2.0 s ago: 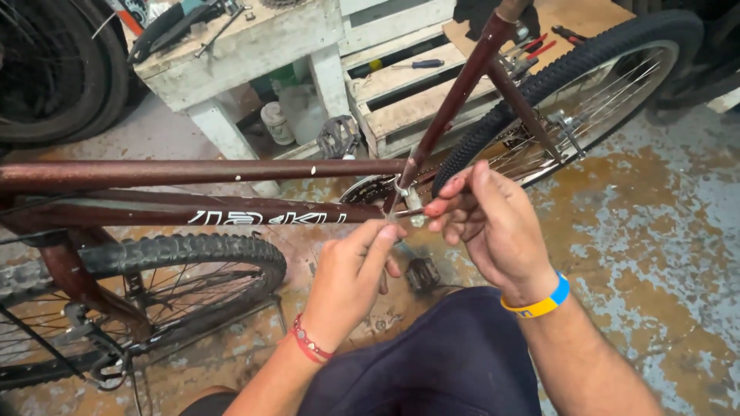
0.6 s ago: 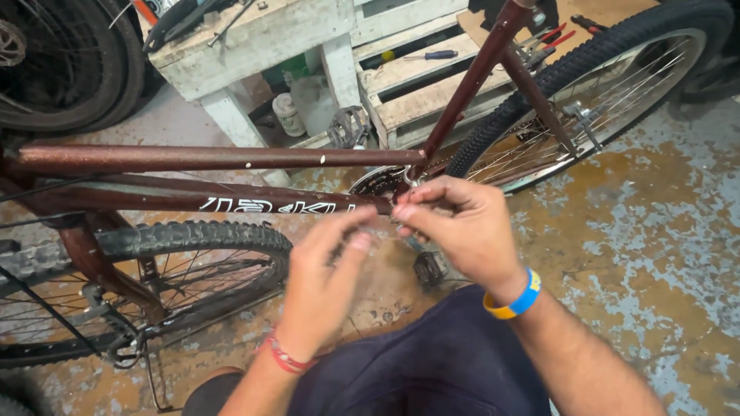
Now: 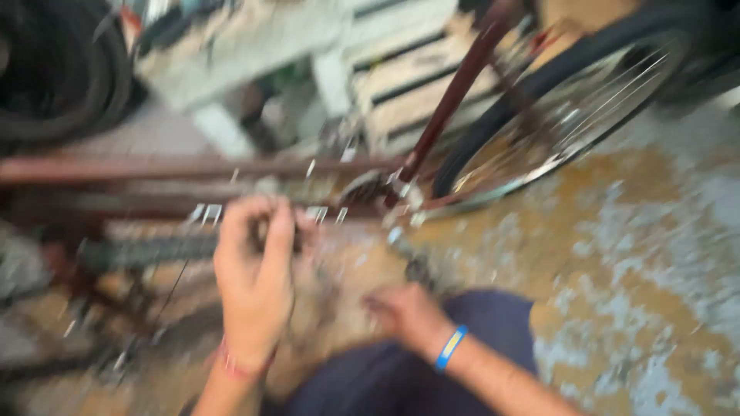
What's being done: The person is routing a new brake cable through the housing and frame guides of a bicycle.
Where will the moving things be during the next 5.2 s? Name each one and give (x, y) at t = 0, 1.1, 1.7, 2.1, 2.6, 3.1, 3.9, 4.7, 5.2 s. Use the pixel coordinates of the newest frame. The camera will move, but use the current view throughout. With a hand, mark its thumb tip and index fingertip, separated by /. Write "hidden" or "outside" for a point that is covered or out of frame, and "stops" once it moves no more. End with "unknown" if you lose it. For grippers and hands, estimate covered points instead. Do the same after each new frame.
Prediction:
black cable housing with silver end caps: hidden outside outside (558, 18) (401, 275) (435, 220) (539, 250) (568, 246) (572, 249)
thin steel brake cable: (283, 225) hidden hidden hidden (382, 265) (344, 252) (384, 257) (387, 257) (389, 274)
left hand: (290, 214)/(292, 209) (549, 125)/(560, 117) (536, 127)/(538, 123) (381, 218)/(396, 218) (404, 271)/(409, 266) (339, 267)/(352, 244) (358, 269)/(373, 261) (362, 268)/(375, 257) (381, 292)/(383, 294)
right hand: (370, 312)/(363, 307) outside outside (543, 245)/(529, 235) (405, 292)/(398, 249) (430, 236)/(420, 234) (483, 255)/(464, 234) (477, 258)/(461, 240) (479, 264)/(469, 247)

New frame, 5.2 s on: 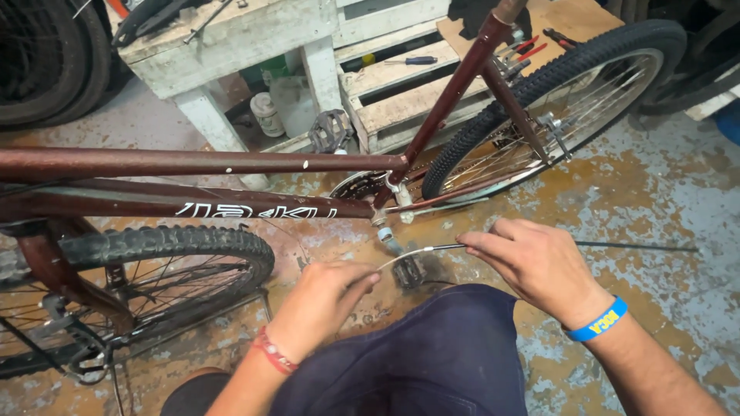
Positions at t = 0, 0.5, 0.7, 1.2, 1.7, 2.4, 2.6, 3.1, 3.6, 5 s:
black cable housing with silver end caps: (564, 243) (563, 247) (597, 239) (565, 243) (560, 243) (561, 236) (542, 239) (513, 248) (520, 244) (699, 234)
thin steel brake cable: (386, 263) (399, 273) (383, 285) (391, 281) (377, 278) (382, 267) (384, 269) (384, 271) (393, 278) (408, 296)
left hand: (378, 281)/(380, 282) (408, 281)/(406, 282) (374, 307)/(373, 307) (377, 303)/(382, 299) (362, 295)/(369, 286) (361, 284)/(367, 273) (365, 284)/(372, 273) (365, 285)/(373, 278) (400, 291)/(401, 280) (327, 323)/(333, 321)
right hand: (474, 255)/(465, 239) (452, 274)/(447, 259) (486, 253)/(480, 244) (455, 275)/(453, 256) (451, 267)/(448, 248) (468, 257)/(460, 247) (459, 262)/(453, 250) (450, 267)/(442, 252) (442, 275)/(430, 259) (738, 197)/outside

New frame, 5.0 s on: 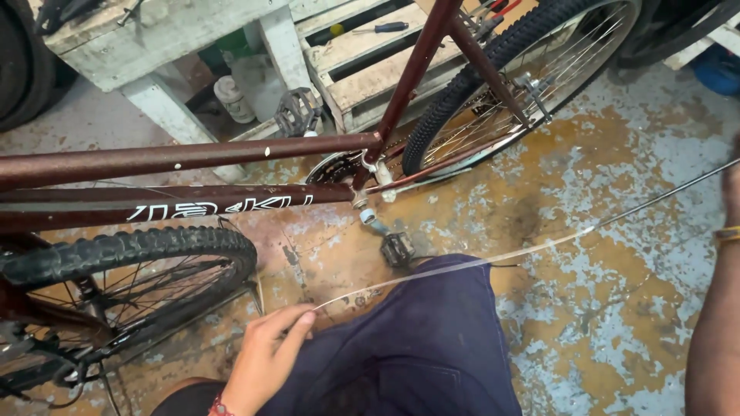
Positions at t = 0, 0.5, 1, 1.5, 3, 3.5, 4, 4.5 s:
black cable housing with silver end caps: (682, 188) (587, 194) (435, 203) (390, 223) (477, 190) (533, 195) stops
thin steel brake cable: (393, 281) (348, 275) (460, 140) (347, 211) (326, 181) (353, 203) stops
left hand: (310, 318)/(318, 315) (319, 308)/(334, 304) (352, 258)/(373, 260) (299, 101)/(320, 85) (312, 195)/(327, 179) (334, 221)/(341, 204) stops
right hand: (721, 147)/(738, 152) (569, 224)/(549, 224) (420, 234)/(403, 228) (369, 235)/(359, 222) (454, 193)/(432, 171) (527, 209)/(513, 189) stops

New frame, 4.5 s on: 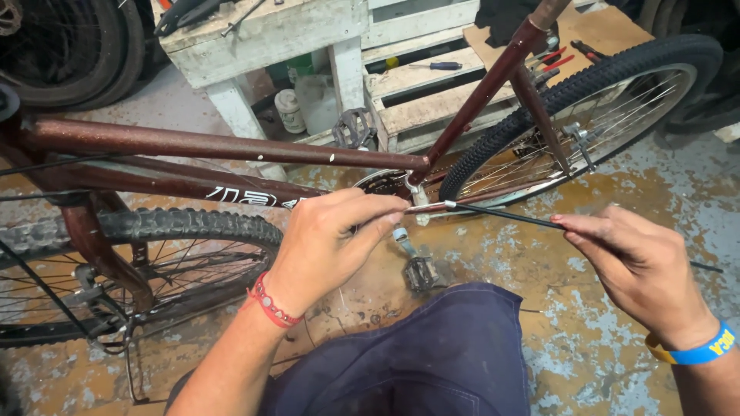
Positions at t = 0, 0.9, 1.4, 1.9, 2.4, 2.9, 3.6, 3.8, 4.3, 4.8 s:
black cable housing with silver end caps: (580, 231) (577, 246) (557, 256) (537, 264) (515, 268) (522, 273) (518, 286) (521, 283) stops
thin steel brake cable: (415, 208) (421, 222) (433, 250) (437, 261) (439, 262) (447, 265) (472, 277) (480, 271) stops
left hand: (396, 217)/(404, 208) (405, 226)/(411, 222) (419, 252)/(420, 252) (427, 265)/(434, 258) (432, 268)/(438, 260) (438, 270)/(443, 265) (462, 283)/(462, 274) (471, 279)/(469, 275) (477, 276)/(480, 272) (475, 275)/(476, 275)
right hand: (571, 240)/(557, 219) (534, 251)/(514, 226) (471, 263)/(460, 247) (464, 260)/(447, 261) (463, 262)/(450, 263) (471, 265)/(458, 267) (495, 268)/(486, 275) (503, 263)/(488, 270) (503, 262)/(485, 268) (500, 264)/(487, 273)

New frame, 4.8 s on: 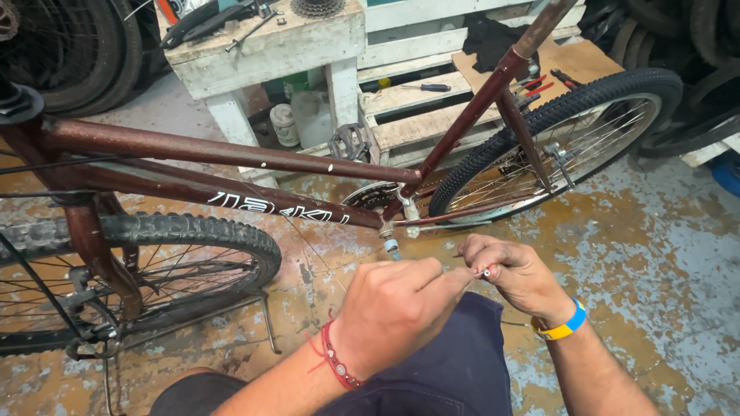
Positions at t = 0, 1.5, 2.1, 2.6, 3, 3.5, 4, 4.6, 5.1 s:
black cable housing with silver end caps: (506, 285) (497, 285) (496, 284) (493, 284) (494, 287) (493, 290) (494, 291) (490, 287) (494, 280)
thin steel brake cable: (474, 275) (450, 270) (449, 271) (447, 270) (449, 274) (456, 285) (454, 285) (441, 278) (437, 272)
left hand: (466, 278)/(467, 279) (439, 272)/(438, 275) (439, 276)/(440, 274) (437, 273)/(436, 274) (430, 274)/(436, 283) (438, 283)/(445, 292) (440, 285)/(452, 289) (428, 279)/(421, 295) (429, 280)/(436, 273)
right hand: (488, 270)/(476, 280) (468, 264)/(459, 272) (467, 263)/(458, 271) (463, 262)/(455, 270) (471, 268)/(459, 274) (471, 277)/(462, 288) (467, 278)/(457, 287) (455, 273)/(446, 277) (453, 270)/(443, 272)

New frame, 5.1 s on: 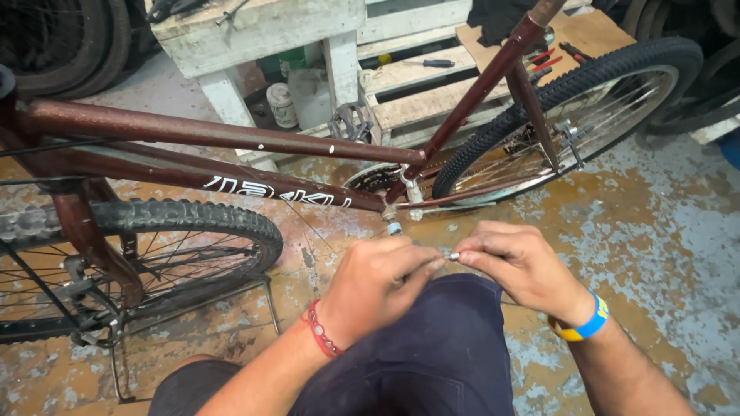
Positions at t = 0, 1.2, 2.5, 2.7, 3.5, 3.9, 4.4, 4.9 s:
black cable housing with silver end caps: (503, 266) (536, 266) (560, 285) (546, 284) (523, 270) (506, 268) (512, 275) (503, 283)
thin steel brake cable: (444, 258) (436, 261) (437, 268) (435, 265) (432, 283) (392, 264) (430, 279) (454, 288)
left hand: (436, 266)/(443, 259) (424, 270)/(434, 264) (449, 274)/(427, 291) (440, 271)/(422, 298) (429, 267)/(411, 301) (401, 254)/(404, 290) (431, 284)/(432, 276) (446, 294)/(449, 280)
right hand: (461, 255)/(450, 258) (463, 262)/(452, 263) (453, 277)/(452, 280) (450, 281)/(446, 280) (454, 285)/(450, 285) (474, 286)/(466, 271) (458, 284)/(448, 272) (485, 283)/(469, 294)

